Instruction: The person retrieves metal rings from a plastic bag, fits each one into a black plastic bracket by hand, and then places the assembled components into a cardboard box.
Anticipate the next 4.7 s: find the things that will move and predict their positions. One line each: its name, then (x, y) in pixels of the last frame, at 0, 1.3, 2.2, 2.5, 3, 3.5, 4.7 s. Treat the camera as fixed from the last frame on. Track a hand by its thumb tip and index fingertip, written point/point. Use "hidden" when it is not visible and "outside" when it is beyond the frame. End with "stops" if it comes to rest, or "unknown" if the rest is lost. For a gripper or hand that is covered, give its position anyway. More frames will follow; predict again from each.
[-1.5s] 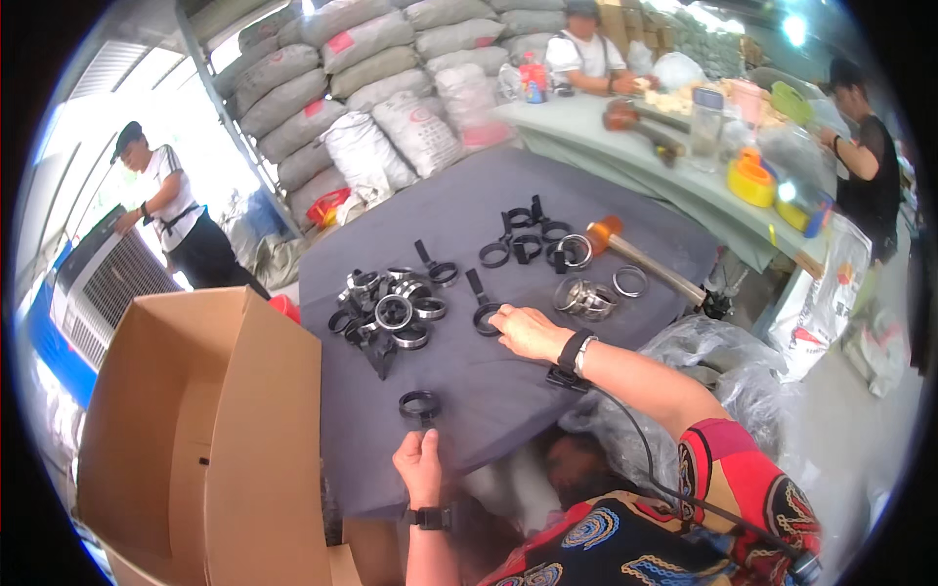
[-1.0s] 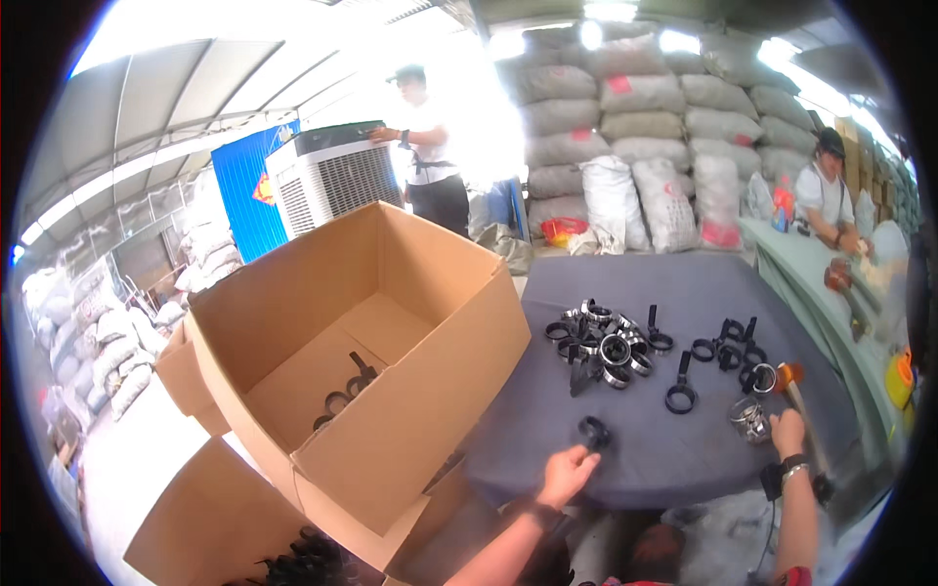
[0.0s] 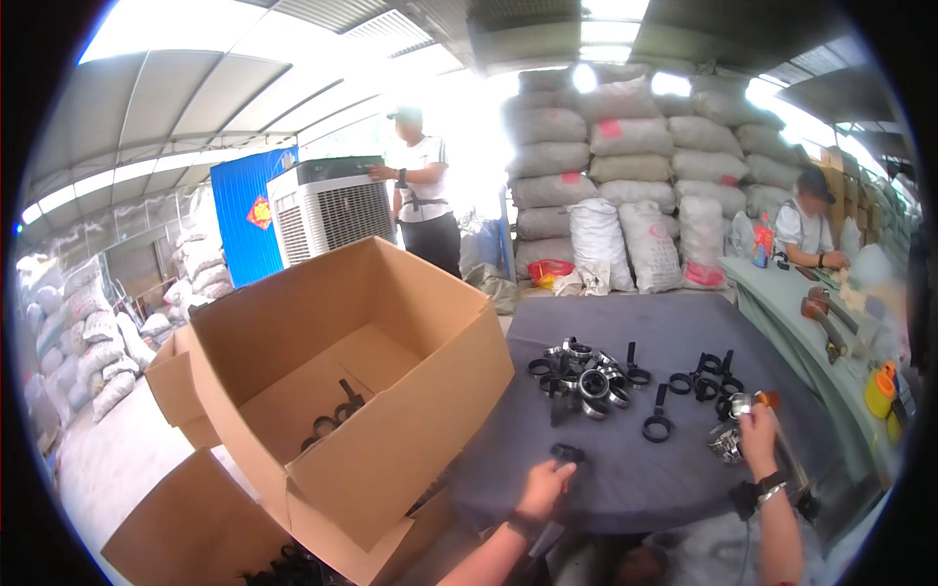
black plastic ring bracket: (567, 456) (564, 462) (565, 479) (562, 484) (562, 498) stops
shiny metal ring: (742, 404) (589, 489) (621, 477) (616, 476) (613, 474) (612, 475) (608, 491)
left hand: (577, 468)/(572, 477) (561, 491)/(554, 484) (551, 491)/(548, 508) (554, 500)/(551, 514) (550, 520)/(550, 531) (551, 512)/(548, 527) (545, 517)/(547, 529)
right hand: (744, 420)/(749, 422) (613, 479)/(604, 489) (632, 492)/(631, 489) (612, 489)/(624, 465) (602, 492)/(621, 464) (616, 493)/(624, 455) (616, 479)/(619, 476)

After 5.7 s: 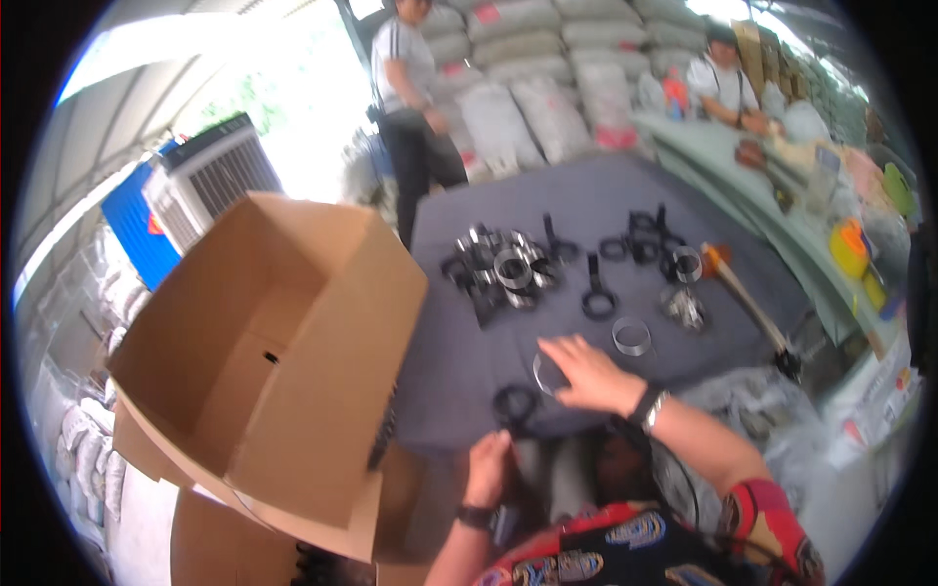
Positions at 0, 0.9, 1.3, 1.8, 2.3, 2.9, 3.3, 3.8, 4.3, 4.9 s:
black plastic ring bracket: (514, 404) (512, 414) (514, 419) (514, 400) (515, 377) (525, 248) stops
black plastic ring bracket: (598, 300) (598, 300) (598, 300) (598, 300) (598, 300) (598, 300) (574, 300) (559, 358) (540, 417) (536, 414)
shiny metal ring: (553, 372) (509, 409) (509, 416) (515, 394) (520, 369) (526, 245) stops
shiny metal ring: (632, 337) (632, 337) (632, 337) (632, 337) (632, 337) (632, 337) (632, 337) (622, 336) (624, 343) (536, 409)
left hand: (505, 436)/(514, 449) (509, 438)/(516, 450) (515, 448)/(521, 457) (517, 454)/(526, 459) (471, 397)/(485, 395) (506, 390)/(502, 393) (505, 395)/(497, 386) (520, 436)/(525, 447) (527, 434)/(531, 450) (531, 438)/(536, 443)
right hand: (562, 389)/(547, 342) (533, 414)/(491, 402) (527, 428)/(494, 410) (487, 432)/(479, 403) (531, 391)/(505, 359) (574, 257)/(591, 253) (585, 314)/(587, 309) (596, 348)/(623, 330) (624, 367)/(631, 336) (564, 411)/(521, 403)

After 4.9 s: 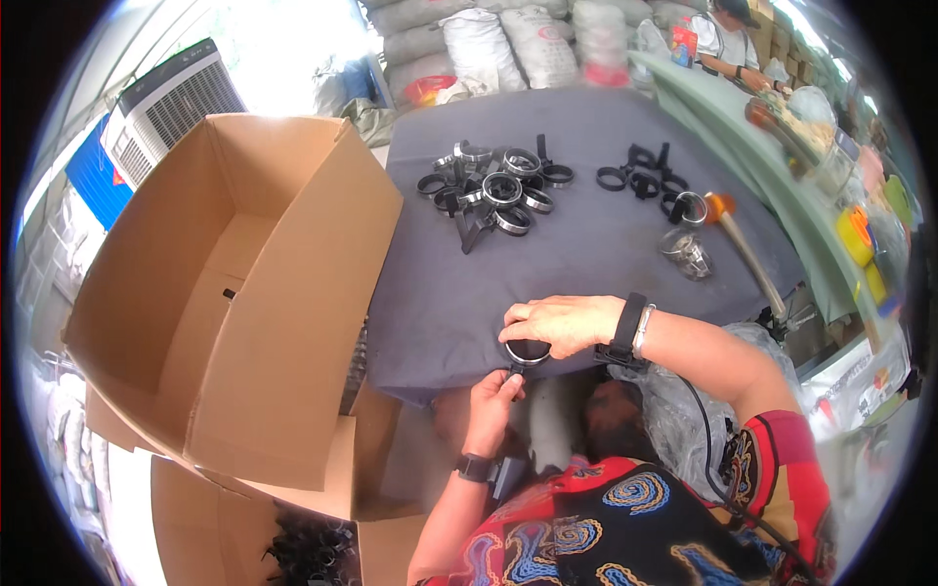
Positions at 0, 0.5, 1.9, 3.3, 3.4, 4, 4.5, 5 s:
black plastic ring bracket: (526, 350) (511, 355) (548, 231) (544, 216) stops
black plastic ring bracket: (611, 179) (611, 179) (611, 179) (565, 327) (568, 328) (518, 338) stops
shiny metal ring: (528, 344) (516, 350) (549, 229) (546, 215) stops
shiny metal ring: hidden hidden hidden hidden hidden (624, 264) (603, 301) (594, 306)
left hand: (518, 377)/(524, 383) (507, 381)/(512, 390) (487, 313)/(486, 309) (540, 360)/(548, 378) (536, 360)/(545, 378) (504, 370)/(512, 384) stops
right hand: (558, 348)/(510, 337) (523, 356)/(509, 349) (530, 250)/(539, 220) (582, 297)/(578, 302) (584, 295)/(585, 295) (634, 252)/(632, 252) (600, 295)/(621, 285) (596, 291)/(594, 283)

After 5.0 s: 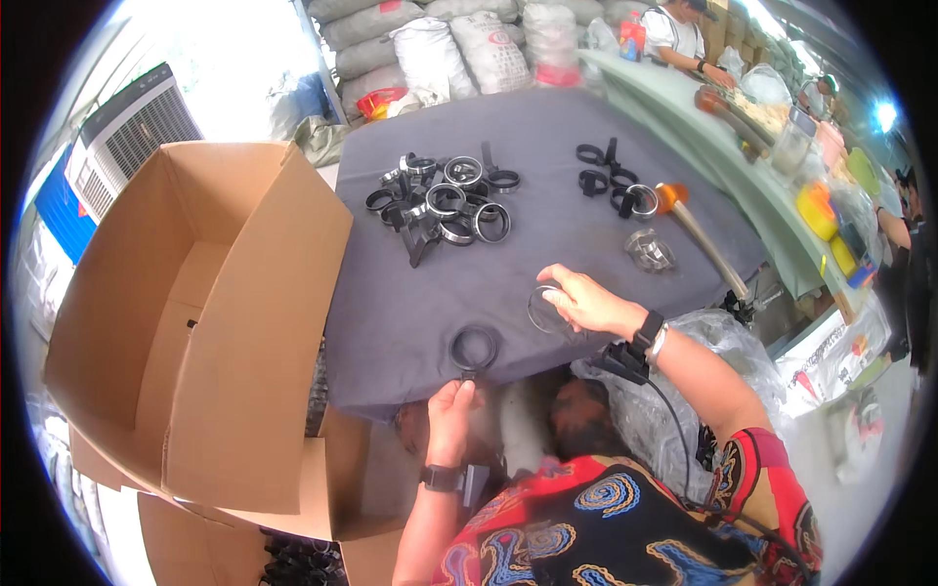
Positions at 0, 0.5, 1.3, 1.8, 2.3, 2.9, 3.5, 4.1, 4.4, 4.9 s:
black plastic ring bracket: (473, 349) (472, 349) (472, 352) (477, 360) hidden hidden (504, 212) (516, 185) stops
black plastic ring bracket: (594, 183) (594, 183) (594, 183) (594, 183) (594, 183) (594, 183) (594, 183) (603, 177) (563, 185) (473, 328)
shiny metal ring: (550, 309) (551, 310) (473, 347) (475, 357) hidden hidden (500, 215) hidden hidden hidden
left hand: (470, 382)/(477, 396) (469, 383)/(477, 398) (475, 379)/(483, 393) (478, 387)/(487, 399) (476, 384)/(486, 394) (478, 392)/(486, 403) (442, 324)/(453, 329) (475, 326)/(468, 329) (477, 327)/(470, 330) (468, 353)/(488, 363)
right hand: (550, 293)/(548, 285) (553, 334)/(542, 292) (498, 359)/(454, 343) (499, 367)/(458, 351) (451, 372)/(437, 343) (444, 370)/(433, 338) (486, 228)/(495, 202) (596, 197)/(598, 198) (574, 207)/(572, 200) (516, 345)/(523, 345)

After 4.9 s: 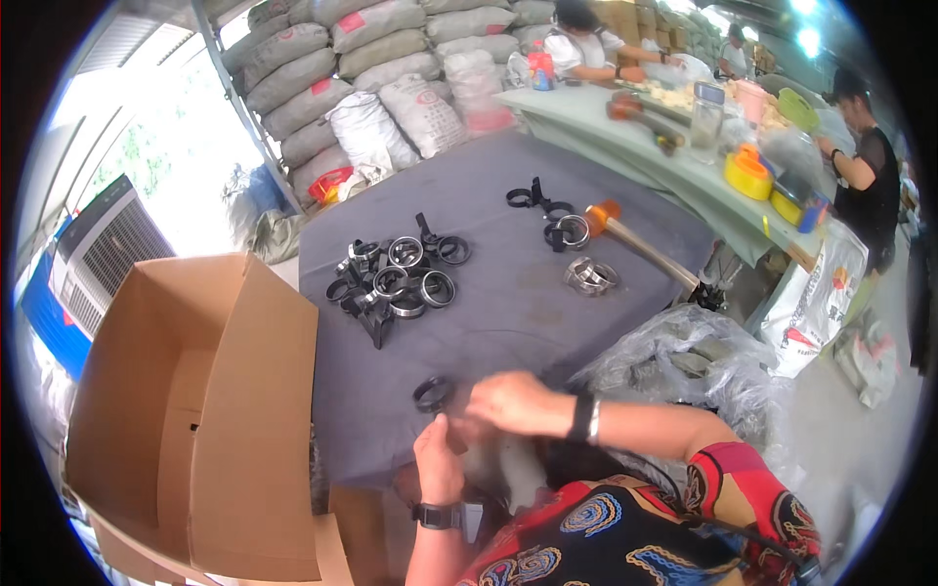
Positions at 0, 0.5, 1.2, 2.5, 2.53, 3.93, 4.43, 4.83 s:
black plastic ring bracket: (434, 396) (430, 417) (440, 411) hidden hidden (478, 276) stops
black plastic ring bracket: (520, 198) (520, 198) (520, 198) (520, 198) (520, 198) (520, 198) (517, 206) (432, 278)
shiny metal ring: hidden (567, 251) (505, 353) hidden hidden hidden hidden hidden
left hand: (437, 417)/(458, 422) (439, 444)/(451, 452) (448, 441)/(459, 451) (458, 446)/(467, 452) (457, 448)/(466, 453) (444, 396)/(439, 396) (460, 397)/(453, 397) (445, 392)/(437, 384)
right hand: (476, 402)/(485, 399) (566, 275)/(567, 269) (515, 372)/(501, 336) (423, 437)/(406, 413) (420, 440)/(405, 415) (486, 226)/(496, 221) (522, 209)/(521, 212) (457, 274)/(456, 281)

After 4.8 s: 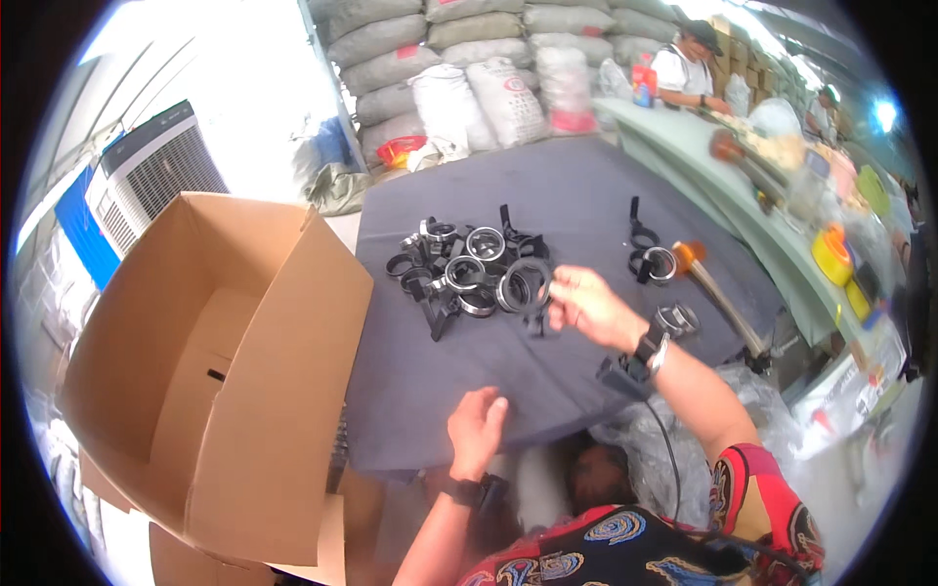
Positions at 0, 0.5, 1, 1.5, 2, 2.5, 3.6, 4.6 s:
black plastic ring bracket: (529, 286) (502, 415) (500, 417) stops
shiny metal ring: hidden hidden (664, 304) (586, 383) (565, 402) (552, 406) (561, 388) (543, 390)
left hand: (502, 402)/(493, 391) (493, 440)/(501, 454) (494, 444)/(501, 457) (492, 449)/(501, 460) stops
right hand: (551, 285)/(547, 292) (612, 349)/(624, 333) (662, 335)/(665, 327) (587, 407)/(588, 354) (581, 408)/(559, 392) (571, 413)/(541, 392) (568, 415)/(557, 352) (569, 408)/(538, 399)

